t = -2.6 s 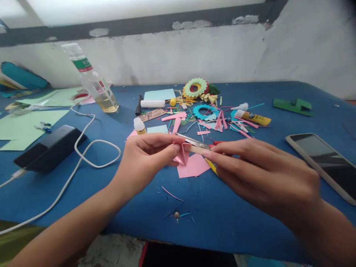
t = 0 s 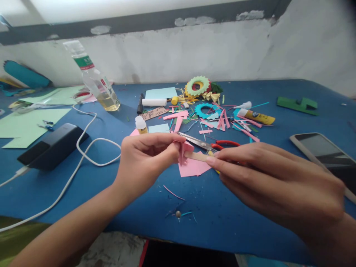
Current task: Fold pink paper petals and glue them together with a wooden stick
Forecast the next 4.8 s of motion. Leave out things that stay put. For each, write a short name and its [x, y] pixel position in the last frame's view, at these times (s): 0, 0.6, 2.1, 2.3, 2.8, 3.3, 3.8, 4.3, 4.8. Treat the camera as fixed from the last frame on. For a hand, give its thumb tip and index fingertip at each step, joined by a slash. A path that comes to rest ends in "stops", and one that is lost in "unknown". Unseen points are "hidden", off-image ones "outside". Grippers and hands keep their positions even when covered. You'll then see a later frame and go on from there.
flat wooden stick: [200, 156] [200, 148] [198, 149] [199, 147] [201, 149] [204, 145] [206, 147] [200, 156] [205, 145]
left hand: [180, 146]/[187, 141] [184, 147]/[191, 140] [183, 145]/[192, 146] [183, 144]/[192, 143] [183, 145]/[192, 142] [185, 146]/[193, 145] [184, 145]/[193, 142] [188, 145]/[194, 141] [186, 144]/[193, 133]
right hand: [224, 164]/[210, 164] [223, 161]/[212, 159] [232, 161]/[205, 156] [231, 159]/[207, 154] [224, 160]/[208, 158] [227, 157]/[210, 155] [230, 156]/[214, 155] [222, 165]/[205, 161] [224, 156]/[213, 145]

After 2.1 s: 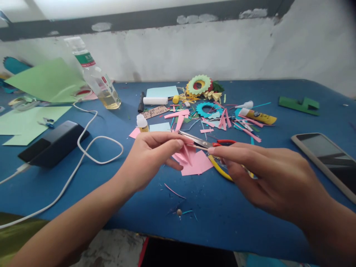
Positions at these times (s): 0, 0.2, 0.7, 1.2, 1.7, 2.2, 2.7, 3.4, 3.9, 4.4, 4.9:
folded pink paper petal: [186, 152] [187, 151] [187, 151] [188, 150] [188, 150] [188, 150] [191, 144] [191, 142] [191, 143] stops
flat wooden stick: [200, 148] [202, 146] [203, 148] [206, 144] [208, 145] [203, 154] [207, 143] [201, 151] [203, 151] [204, 153] [205, 155]
left hand: [185, 143]/[195, 144] [185, 142]/[194, 141] [186, 143]/[195, 140] [188, 144]/[196, 144] [186, 143]/[196, 140] [191, 143]/[197, 139] [189, 142]/[196, 131] [189, 140]/[192, 130] [187, 140]/[194, 131] [188, 142]/[194, 132] [189, 143]/[197, 134]
right hand: [234, 159]/[208, 154] [234, 157]/[209, 153] [226, 159]/[210, 156] [230, 156]/[213, 153] [233, 155]/[217, 154] [225, 163]/[208, 159] [227, 154]/[216, 143] [231, 160]/[211, 159] [227, 162]/[212, 158] [228, 163]/[215, 158] [225, 160]/[212, 153]

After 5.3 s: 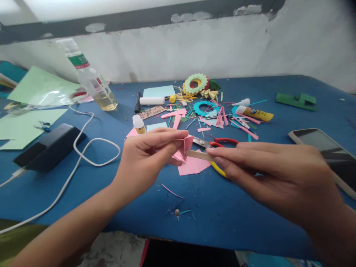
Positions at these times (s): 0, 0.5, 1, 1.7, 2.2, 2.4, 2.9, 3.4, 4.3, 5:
flat wooden stick: [200, 155] [203, 146] [198, 160] [203, 141] [196, 150] [195, 157] [197, 155] [197, 154] [200, 153] [198, 155]
right hand: [222, 158]/[208, 153] [222, 153]/[208, 149] [219, 161]/[204, 159] [234, 153]/[216, 141] [225, 161]/[207, 154] [224, 164]/[206, 161] [221, 161]/[206, 155] [222, 159]/[208, 155] [223, 157]/[211, 156] [219, 157]/[207, 155]

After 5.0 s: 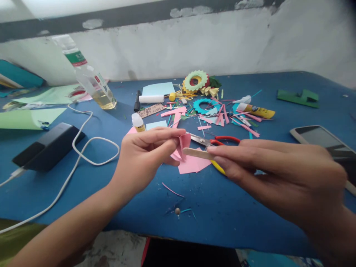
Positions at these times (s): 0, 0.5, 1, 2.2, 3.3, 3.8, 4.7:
folded pink paper petal: [184, 144] [184, 145] [184, 144] [182, 146] [183, 139] [183, 133] [182, 137]
flat wooden stick: [198, 154] [199, 151] [198, 156] [198, 144] [195, 144] [203, 140] [200, 141]
left hand: [177, 142]/[187, 133] [178, 143]/[188, 135] [177, 142]/[187, 135] [175, 140]/[185, 131] [183, 143]/[185, 129] [179, 139]/[182, 124] [178, 137]/[180, 126]
right hand: [220, 155]/[208, 154] [219, 156]/[209, 154] [221, 157]/[208, 157] [212, 154]/[198, 143] [216, 161]/[192, 143] [223, 159]/[201, 140] [219, 159]/[197, 140]

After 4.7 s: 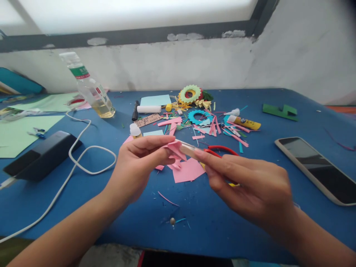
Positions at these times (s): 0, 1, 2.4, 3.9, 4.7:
folded pink paper petal: [176, 148] [169, 142] [151, 134] [186, 166] [186, 164]
flat wooden stick: [192, 152] [196, 139] hidden hidden hidden
left hand: [173, 149]/[174, 140] [166, 140]/[172, 136] [143, 135]/[156, 131] [181, 168]/[183, 173] [187, 166]/[186, 164]
right hand: [209, 169]/[189, 152] [205, 148]/[198, 146] [142, 170]/[145, 162] [187, 163]/[187, 156] [188, 162]/[185, 160]

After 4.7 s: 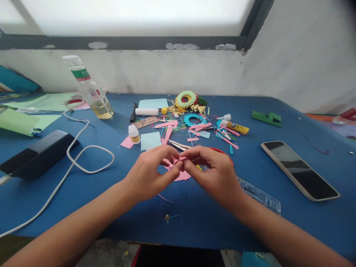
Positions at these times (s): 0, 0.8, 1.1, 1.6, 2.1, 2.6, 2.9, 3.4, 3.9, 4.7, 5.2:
folded pink paper petal: [180, 162] [179, 162] [178, 164] [180, 165] [177, 160] [181, 155] [179, 154] [182, 156] [180, 156] [182, 156] [184, 154]
left hand: [181, 164]/[181, 163] [177, 161]/[179, 161] [176, 164]/[177, 167] [180, 164]/[181, 164] [177, 157]/[169, 159] [180, 157]/[184, 159] [184, 163]/[184, 166] [180, 159]/[188, 161] [185, 161]/[185, 169] [183, 157]/[183, 163] [170, 144]/[166, 159]
right hand: [182, 161]/[179, 159] [184, 161]/[179, 161] [182, 164]/[179, 163] [181, 167]/[183, 162] [183, 165]/[181, 163] [188, 161]/[184, 159] [187, 163]/[181, 163] [188, 162]/[185, 159] [187, 164]/[181, 162] [189, 161]/[184, 161] [190, 158]/[189, 159]

